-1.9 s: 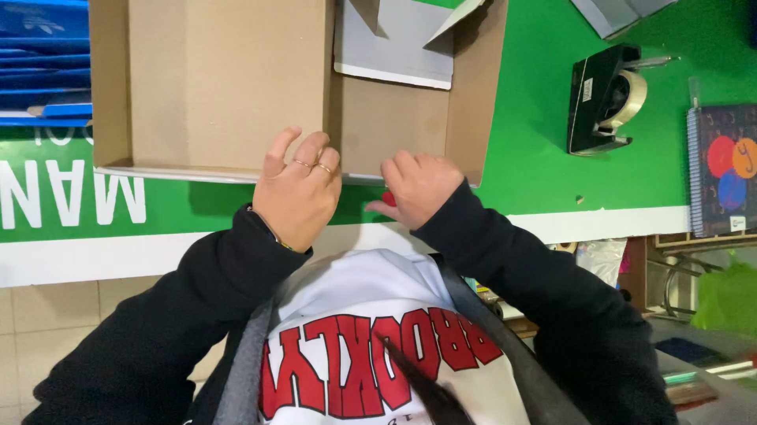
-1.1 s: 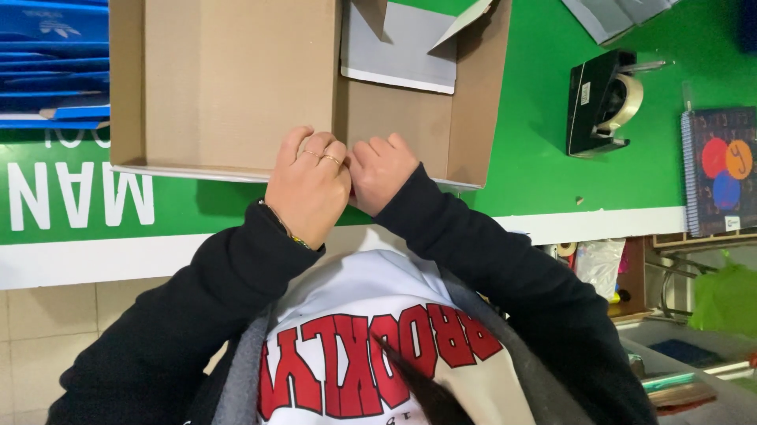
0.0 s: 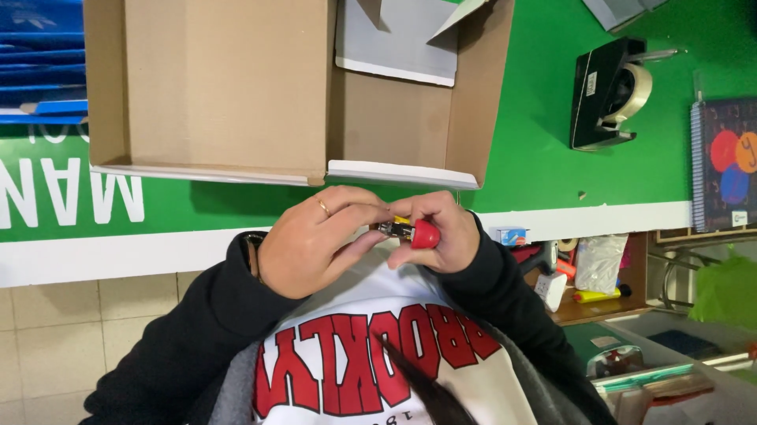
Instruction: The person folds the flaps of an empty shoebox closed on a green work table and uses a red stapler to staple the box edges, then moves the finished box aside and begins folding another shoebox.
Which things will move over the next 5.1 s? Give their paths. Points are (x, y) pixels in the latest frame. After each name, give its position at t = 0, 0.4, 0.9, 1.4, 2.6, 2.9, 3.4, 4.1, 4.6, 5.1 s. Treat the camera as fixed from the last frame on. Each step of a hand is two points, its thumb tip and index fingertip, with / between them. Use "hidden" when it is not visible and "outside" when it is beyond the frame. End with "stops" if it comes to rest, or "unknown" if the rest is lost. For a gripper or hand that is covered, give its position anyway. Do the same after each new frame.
red and yellow mini stapler: (413, 231) (407, 246) (403, 250) (393, 237) (350, 189) (373, 184) (417, 175) (392, 170) (382, 171) (377, 176)
left hand: (376, 239)/(382, 215) (369, 265)/(380, 248) (372, 266)/(378, 253) (363, 261)/(364, 213) (336, 174)/(336, 161) (339, 176)/(337, 162) (339, 177)/(337, 168) (353, 184)/(351, 179) stops
right hand: (393, 267)/(420, 220) (391, 291)/(403, 227) (388, 291)/(395, 233) (384, 279)/(379, 207) (342, 187)/(357, 166) (344, 180)/(356, 163) (398, 203)/(415, 149) (387, 177)/(378, 155) (374, 201)/(378, 161) (374, 191)/(388, 170)

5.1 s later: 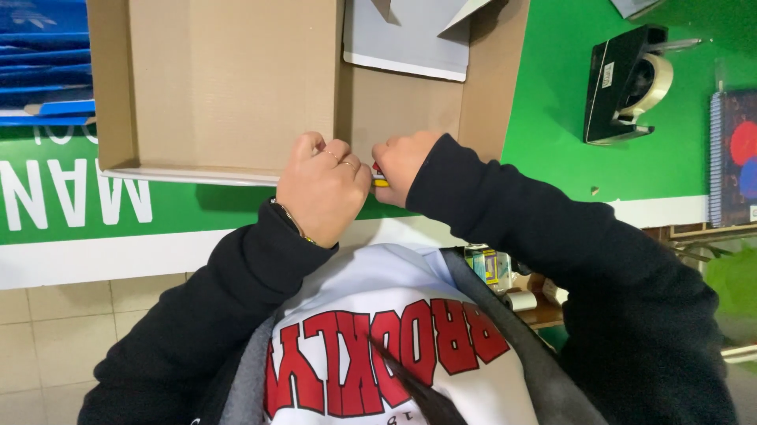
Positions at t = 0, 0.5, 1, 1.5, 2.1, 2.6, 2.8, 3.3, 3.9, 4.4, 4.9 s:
gray cardboard shoebox: (325, 73) (325, 72) (320, 73) (320, 72) (318, 74) (322, 73) (316, 74) (328, 110) (330, 110) (434, 63) (397, 25)
red and yellow mini stapler: (380, 175) (378, 180) (450, 181) (446, 181) (444, 184) (511, 175) (523, 173) (548, 165) (551, 160) stops
left hand: (357, 183)/(355, 180) (359, 183)/(354, 178) (351, 180)/(349, 177) (352, 181)/(350, 178) (352, 181)/(351, 176) (353, 183)/(352, 175) (347, 185)/(349, 174) (317, 232)/(326, 218) (310, 233)/(320, 217) (315, 189)/(340, 162) outside
right hand: (378, 189)/(392, 167) (374, 196)/(388, 167) (447, 197)/(458, 170) (443, 194)/(457, 173) (441, 200)/(454, 175) (489, 206)/(508, 163) (495, 204)/(509, 156) (519, 175)/(555, 139) (555, 138)/(578, 107) (723, 117)/(687, 55) (485, 187)/(492, 150)

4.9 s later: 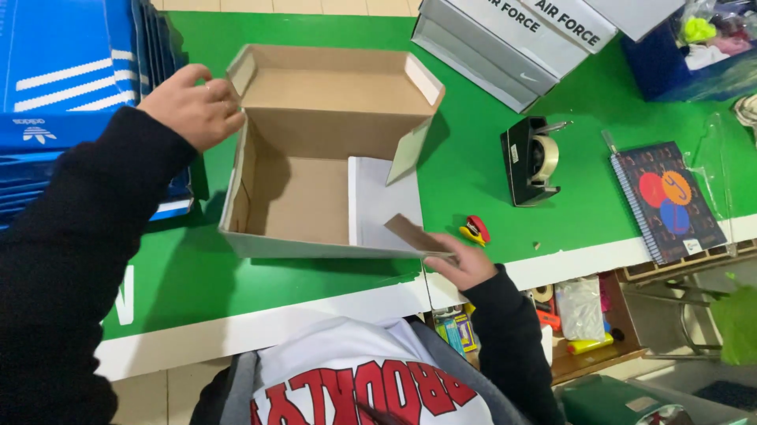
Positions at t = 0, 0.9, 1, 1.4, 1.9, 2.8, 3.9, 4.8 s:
gray cardboard shoebox: (335, 159) (303, 172) (305, 174) (306, 174) (316, 174) (318, 178) stops
left hand: (226, 115)/(229, 112) (361, 347)/(338, 310) (359, 350)/(334, 314) (345, 317)/(326, 316) (352, 326)/(340, 315) (334, 252)/(307, 230) (320, 324)/(318, 313) (318, 335)/(320, 318)
right hand: (430, 259)/(430, 230) (308, 231)/(300, 219) (295, 235)/(295, 216) (293, 244)/(314, 231) (296, 249)/(318, 237) (385, 205)/(402, 196) (394, 185)/(374, 173) (291, 227)/(315, 229)

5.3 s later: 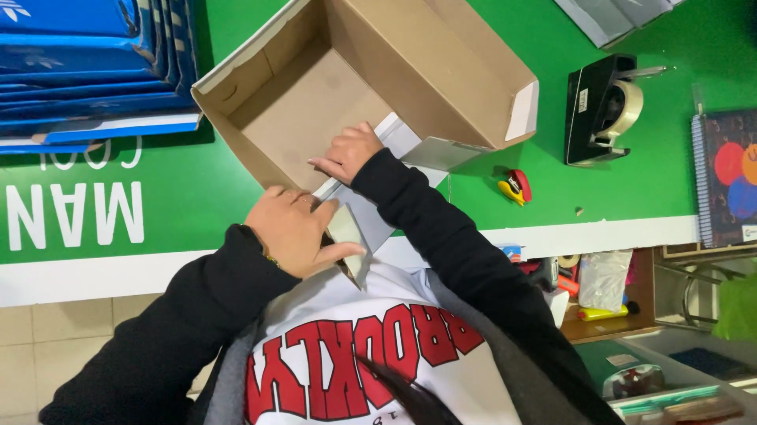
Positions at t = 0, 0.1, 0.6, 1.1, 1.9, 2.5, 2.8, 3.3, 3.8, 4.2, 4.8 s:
gray cardboard shoebox: (361, 100) (363, 100) (364, 100) (370, 119) (351, 112) (345, 114) (351, 111) (351, 110) (373, 126) (372, 132) (377, 133)
left hand: (358, 251)/(326, 208) (370, 256)/(342, 222) (332, 249)/(324, 245) (312, 268)/(315, 257) (322, 225)/(329, 212) (323, 209)/(324, 206) (327, 203)/(328, 201) (340, 185)/(342, 175) (313, 204)/(306, 167) (304, 225)/(309, 218) (322, 224)/(323, 220)
right hand: (314, 164)/(337, 165) (313, 164)/(333, 162) (321, 160)/(348, 166) (347, 155)/(374, 164) (337, 262)/(378, 232) (419, 259)/(436, 258) (464, 215)/(476, 212) (485, 209)/(469, 203) (408, 239)/(402, 237) (396, 259)/(392, 251) (400, 266)/(394, 252)

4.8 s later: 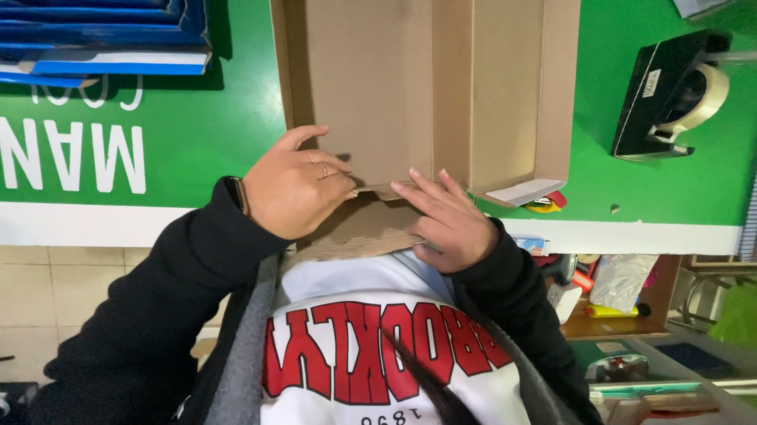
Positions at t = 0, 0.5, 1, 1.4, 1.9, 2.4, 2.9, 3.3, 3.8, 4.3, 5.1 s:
gray cardboard shoebox: (423, 94) (422, 90) (427, 83) (425, 83) (439, 87) (436, 86) (443, 81) (429, 82) (425, 85) (422, 91) (424, 95)
left hand: (347, 195)/(348, 189) (356, 191)/(343, 187) (367, 210)/(336, 188) (357, 201)/(342, 187) (366, 203)/(352, 194) (383, 211)/(398, 183) (374, 204)/(401, 176) (388, 200)/(407, 173) (391, 207)/(416, 181) (402, 203)/(410, 189) (305, 204)/(313, 188)
right hand: (422, 246)/(420, 232) (415, 210)/(412, 198) (410, 188)/(415, 178) (419, 192)/(430, 175) (424, 198)/(421, 177) (411, 175)/(411, 170) (491, 223)/(479, 222) (419, 232)/(443, 189) (418, 229)/(438, 198) (433, 220)/(442, 213) (445, 204)/(428, 187)

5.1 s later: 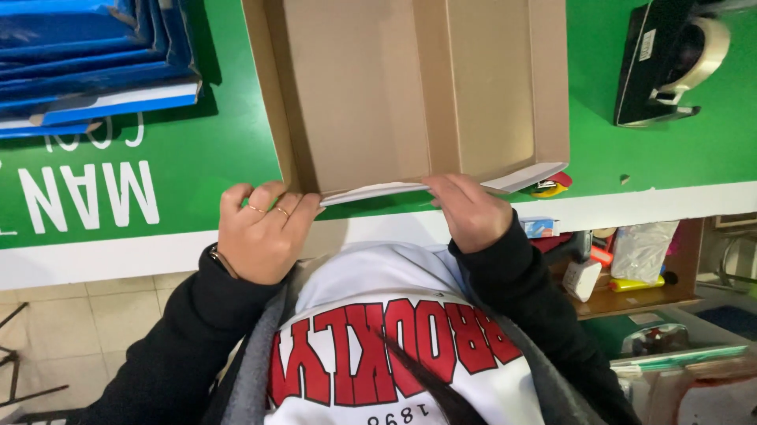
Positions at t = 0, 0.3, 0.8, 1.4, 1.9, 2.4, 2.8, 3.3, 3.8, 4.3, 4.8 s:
gray cardboard shoebox: (412, 90) (415, 85) (421, 89) (415, 88) (409, 94) (409, 97) (409, 92) (413, 54) (423, 47) (429, 42) (430, 48)
red and yellow mini stapler: (552, 185) (552, 185) (552, 185) (548, 186) (638, 173) (476, 177) (457, 184) (446, 183) hidden hidden hidden
left hand: (312, 210)/(318, 194) (381, 211)/(392, 180) (415, 188)/(415, 176) (418, 182)/(417, 173) (413, 185)/(410, 175) (406, 188)/(411, 176) (407, 188)/(412, 173) (410, 187)/(416, 173) (375, 205)/(382, 186) (357, 198)/(355, 189) (332, 212)/(336, 197)
right hand: (450, 193)/(430, 178) (448, 194)/(432, 180) (471, 184)/(469, 156) (530, 206)/(557, 165) (612, 171)/(642, 155) (451, 204)/(466, 151) (438, 208)/(460, 165) (435, 190)/(454, 165) (442, 185)/(455, 172) (385, 208)/(399, 183) (373, 198)/(387, 186)

